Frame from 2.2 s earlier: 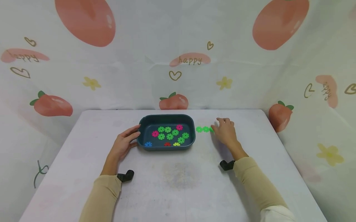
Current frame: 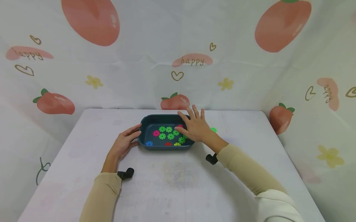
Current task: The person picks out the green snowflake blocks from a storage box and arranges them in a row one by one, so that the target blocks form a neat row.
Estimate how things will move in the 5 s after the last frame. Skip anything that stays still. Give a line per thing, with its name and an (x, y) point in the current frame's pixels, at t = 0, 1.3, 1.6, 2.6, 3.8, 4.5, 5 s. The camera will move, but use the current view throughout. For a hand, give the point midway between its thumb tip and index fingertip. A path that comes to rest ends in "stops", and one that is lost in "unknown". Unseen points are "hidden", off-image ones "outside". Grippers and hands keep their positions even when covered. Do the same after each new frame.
green snowflake block: (162, 136) (162, 136) (162, 136) (162, 136) (170, 127) (180, 121) (188, 120)
right hand: (175, 120) (154, 130) (156, 132) (158, 137) (167, 127) (178, 120) (186, 119)

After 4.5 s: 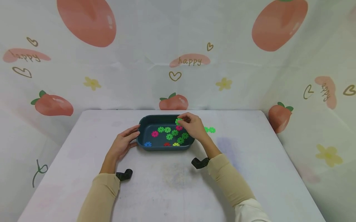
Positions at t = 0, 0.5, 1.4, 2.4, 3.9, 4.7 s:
green snowflake block: (179, 121) (186, 120) (201, 123) (217, 127) (218, 131) (218, 131)
right hand: (176, 120) (184, 119) (199, 121) (217, 125) (217, 124) (204, 120)

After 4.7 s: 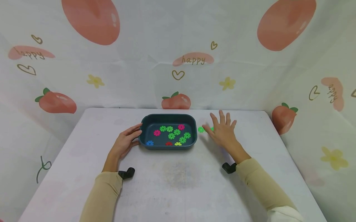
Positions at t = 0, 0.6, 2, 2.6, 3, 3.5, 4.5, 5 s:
right hand: (207, 120) (198, 115) unknown

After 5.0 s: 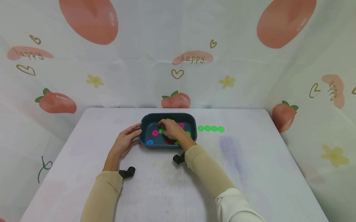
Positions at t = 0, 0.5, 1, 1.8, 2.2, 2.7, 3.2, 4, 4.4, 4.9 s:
green snowflake block: (161, 131) (160, 130) (162, 123) (168, 115) (175, 115) (187, 114) (196, 116) (214, 120) (220, 123) (227, 127)
right hand: (157, 130) (157, 132) (158, 125) (164, 115) (172, 114) (185, 112) (195, 114) (213, 118) (220, 122) (228, 126)

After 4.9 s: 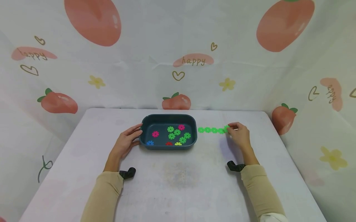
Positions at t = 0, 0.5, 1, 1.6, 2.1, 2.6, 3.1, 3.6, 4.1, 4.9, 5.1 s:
right hand: (228, 127) (229, 129) (230, 127) (226, 117) (216, 113) (206, 114) (194, 120) (181, 124) unknown

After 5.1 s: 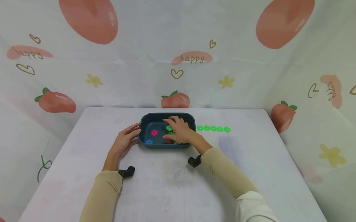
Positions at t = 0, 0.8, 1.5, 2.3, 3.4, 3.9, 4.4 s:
green snowflake block: (170, 133) (170, 133) (170, 134) (167, 131) (185, 121) (192, 120) (203, 121)
right hand: (161, 129) (166, 132) (166, 135) (164, 132) (183, 120) (191, 119) (202, 120)

